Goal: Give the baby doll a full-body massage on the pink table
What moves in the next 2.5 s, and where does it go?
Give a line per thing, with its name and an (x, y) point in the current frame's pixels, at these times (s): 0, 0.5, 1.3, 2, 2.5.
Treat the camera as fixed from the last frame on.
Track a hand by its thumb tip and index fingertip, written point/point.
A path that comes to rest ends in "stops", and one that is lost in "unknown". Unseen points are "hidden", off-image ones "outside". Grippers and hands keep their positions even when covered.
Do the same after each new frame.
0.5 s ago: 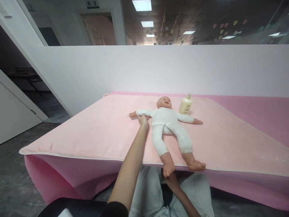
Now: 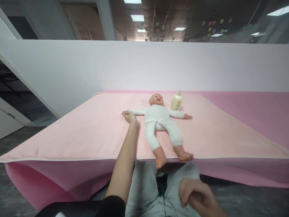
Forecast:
left hand: (130, 113)/(125, 111) (151, 113)/(153, 110) (150, 114)/(152, 110) (148, 114)/(148, 112) (148, 114)/(148, 113)
right hand: (184, 194)/(183, 206) (175, 108)/(173, 108) (166, 114)/(162, 114) (168, 115)/(166, 117) (170, 116)/(169, 120)

